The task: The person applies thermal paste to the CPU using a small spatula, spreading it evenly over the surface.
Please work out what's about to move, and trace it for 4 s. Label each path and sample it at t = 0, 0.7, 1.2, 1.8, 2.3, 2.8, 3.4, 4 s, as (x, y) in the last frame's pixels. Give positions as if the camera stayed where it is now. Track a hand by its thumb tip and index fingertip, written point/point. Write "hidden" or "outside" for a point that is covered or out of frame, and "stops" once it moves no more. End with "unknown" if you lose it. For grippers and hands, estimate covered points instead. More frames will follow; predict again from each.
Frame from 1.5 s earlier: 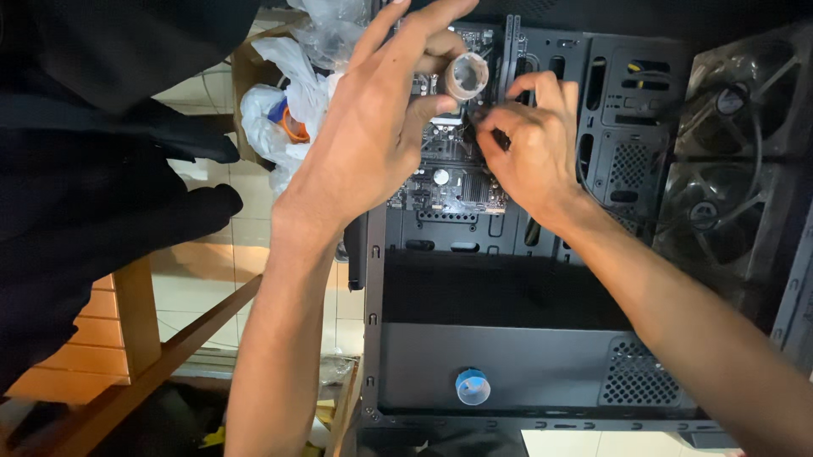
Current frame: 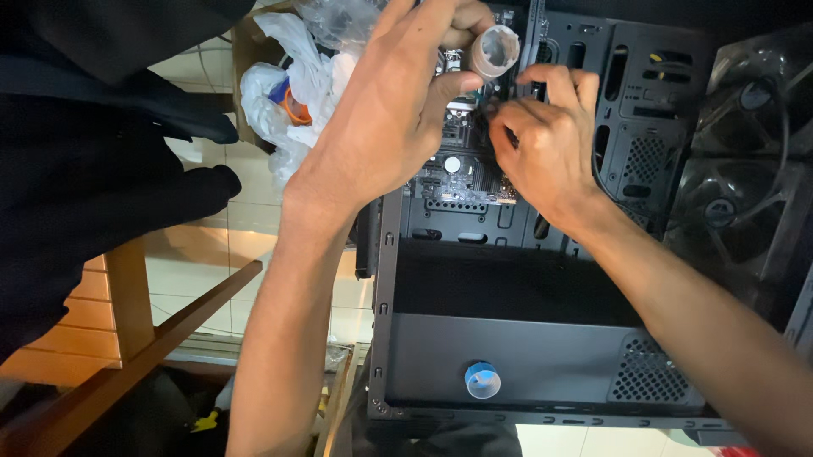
left hand: (455, 84)/(484, 46) (457, 80)/(482, 38) (459, 84)/(480, 50) (459, 82)/(475, 51) (468, 79)/(480, 44) (466, 79)/(478, 44) (467, 74)/(481, 44) (464, 81)/outside

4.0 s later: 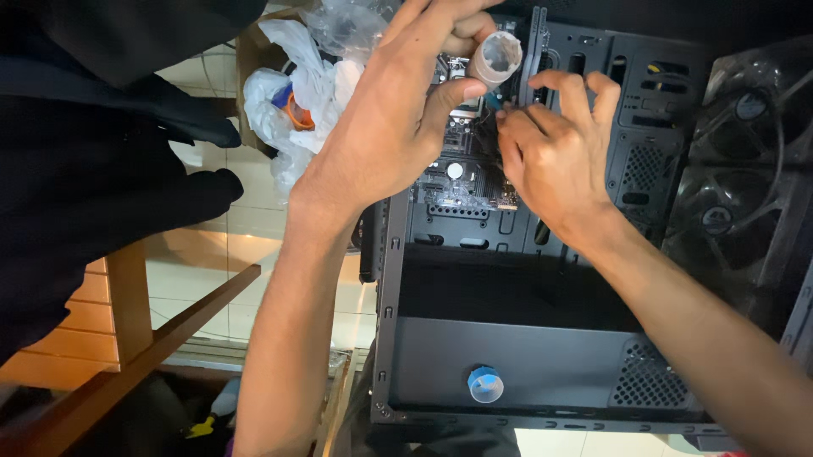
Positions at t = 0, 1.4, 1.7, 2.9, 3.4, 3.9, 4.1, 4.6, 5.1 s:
small thermal paste jar: (497, 57) (496, 57) (496, 58) (497, 53) (498, 53) (483, 61) (452, 146) hidden hidden
small teal plastic spatula: (494, 103) (498, 104) (505, 102) hidden (500, 101) (578, 94) (666, 158) hidden hidden
left hand: (467, 90)/(497, 8) (467, 84)/outside (471, 85)/outside (488, 76)/outside (493, 74)/outside (484, 98)/outside (468, 199)/(432, 70) unknown
right hand: (506, 113)/(517, 141) (512, 119)/(522, 143) (517, 113)/(528, 143) (508, 120)/(512, 139) (511, 114)/(522, 139) (590, 111)/(602, 116) (681, 199)/(708, 186) unknown

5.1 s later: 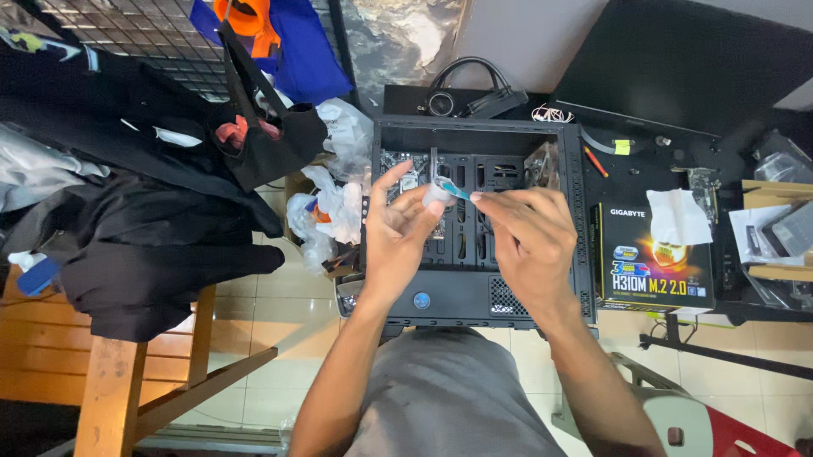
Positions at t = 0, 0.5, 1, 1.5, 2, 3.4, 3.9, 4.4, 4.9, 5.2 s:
small thermal paste jar: (440, 193) (423, 191) (419, 207) (405, 209) (381, 212) (420, 218) (419, 216) (421, 221) (436, 241) (495, 250)
small teal plastic spatula: (460, 193) (462, 186) (445, 200) (460, 201) (475, 192) (442, 215) (444, 218) (448, 224) (474, 243) (544, 260)
left hand: (441, 213)/(409, 170) (419, 209)/(398, 172) (414, 221)/(402, 182) (396, 224)/(398, 190) (389, 231)/(359, 189) (437, 238)/(394, 185) (437, 235)/(393, 184) (437, 242)/(394, 191) (445, 261)/(415, 215) (499, 270)/(474, 225)
right hand: (494, 207)/(474, 200) (491, 189)/(477, 186) (473, 205)/(461, 209) (488, 207)/(471, 207) (486, 207)/(492, 198) (443, 222)/(442, 204) (454, 225)/(452, 220) (460, 239)/(456, 240) (484, 264)/(490, 259) (552, 280)/(558, 278)

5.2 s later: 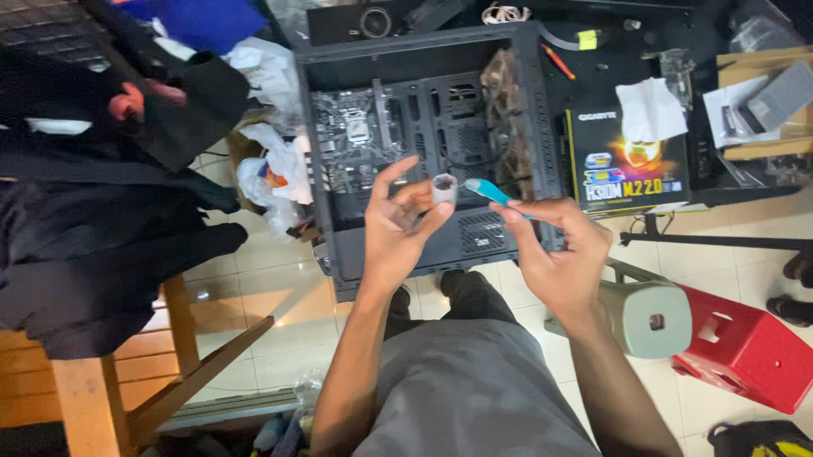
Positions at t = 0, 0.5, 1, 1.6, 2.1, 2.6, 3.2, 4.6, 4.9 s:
small thermal paste jar: (445, 190) (679, 143) (642, 169) hidden hidden hidden hidden hidden hidden
small teal plastic spatula: (495, 194) (753, 160) (765, 160) outside outside outside (799, 131) (672, 136) (540, 173)
white tissue: (650, 110) (650, 110) (650, 110) (650, 110) (639, 106) (781, 97) (732, 119) (643, 128) (643, 128)
left hand: (452, 212)/(417, 165) (691, 163)/(652, 122) (648, 181)/(642, 148) (669, 136)/(656, 110) (635, 139)/(621, 116) (762, 141)/(761, 136) (748, 130)/(714, 107) (636, 144)/(633, 132) (515, 204)/(512, 189)
right hand: (507, 215)/(512, 212) (774, 181)/(778, 178) (778, 168)/(774, 165) outside outside outside (796, 147)/(806, 134) (684, 149)/(679, 155) (557, 183)/(536, 200)

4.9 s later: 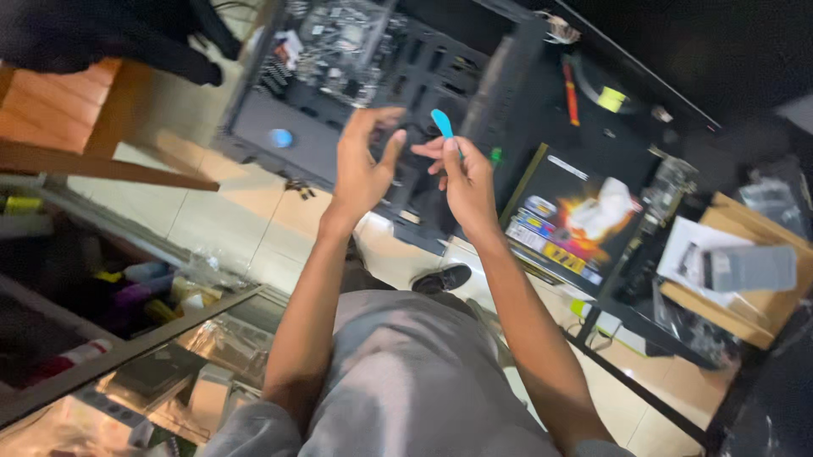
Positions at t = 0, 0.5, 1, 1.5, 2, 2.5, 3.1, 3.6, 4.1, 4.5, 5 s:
small thermal paste jar: hidden hidden hidden hidden (565, 228) (638, 217) (677, 212) (663, 215) (678, 214) (665, 221) (635, 219)
small teal plastic spatula: (443, 126) (318, 105) (505, 178) (628, 275) (635, 281) (735, 262) (752, 248) (723, 258) (743, 261) (715, 263) (677, 273)
blue jar cap: (281, 137) (286, 139) (461, 164) (594, 264) (603, 268) (690, 240) (713, 224) (694, 227) (717, 230) (696, 232) (684, 236)
left hand: (401, 137)/(403, 116) (294, 158)/(279, 128) (452, 181)/(466, 131) (579, 278)/(609, 236) (570, 244)/(572, 226) (624, 233)/(643, 204) (660, 227)/(686, 204) (661, 205)/(655, 227) (675, 221)/(683, 210) (673, 210)/(648, 232) (656, 206)/(622, 232)
right hand: (451, 144)/(429, 153) (301, 123)/(306, 139) (475, 180)/(476, 194) (594, 271)/(599, 290) (596, 276)/(610, 296) (677, 249)/(697, 279) (691, 234)/(706, 246) (674, 237)/(696, 238) (697, 234)/(717, 243) (679, 242)/(698, 296) (672, 252)/(685, 291)

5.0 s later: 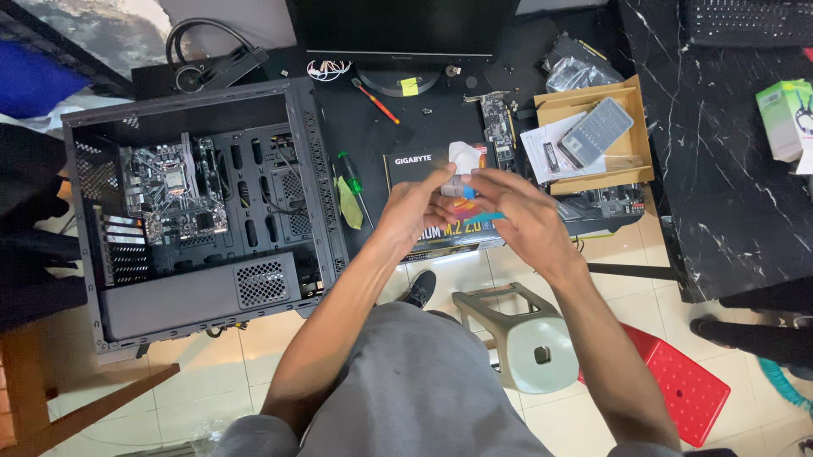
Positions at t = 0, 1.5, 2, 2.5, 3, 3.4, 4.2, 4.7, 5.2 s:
small thermal paste jar: (452, 188) (466, 179) (470, 183) (467, 189) (473, 190) (473, 199) (449, 198) (434, 216) (419, 213)
small teal plastic spatula: (484, 218) (519, 182) (499, 215) (496, 220) (516, 152) (496, 149) (482, 159) (452, 178) hidden
blue jar cap: (467, 190) (484, 180) (483, 185) (480, 192) (488, 191) (486, 199) (459, 212) (446, 218) (430, 216)
left hand: (454, 171)/(454, 201) (460, 189)/(468, 166) (464, 182)/(471, 188) (464, 182)/(465, 198) (471, 201)/(482, 177) (469, 208)/(483, 188) (444, 207)/(456, 191) (422, 226)/(440, 210) (416, 225)/(428, 212)
right hand: (472, 206)/(497, 228) (477, 198)/(490, 178) (481, 193)/(503, 221) (473, 201)/(492, 217) (493, 166)/(489, 184) (489, 165)/(477, 184) (464, 173)/(474, 197) (443, 185)/(438, 215) (430, 179)/(423, 212)

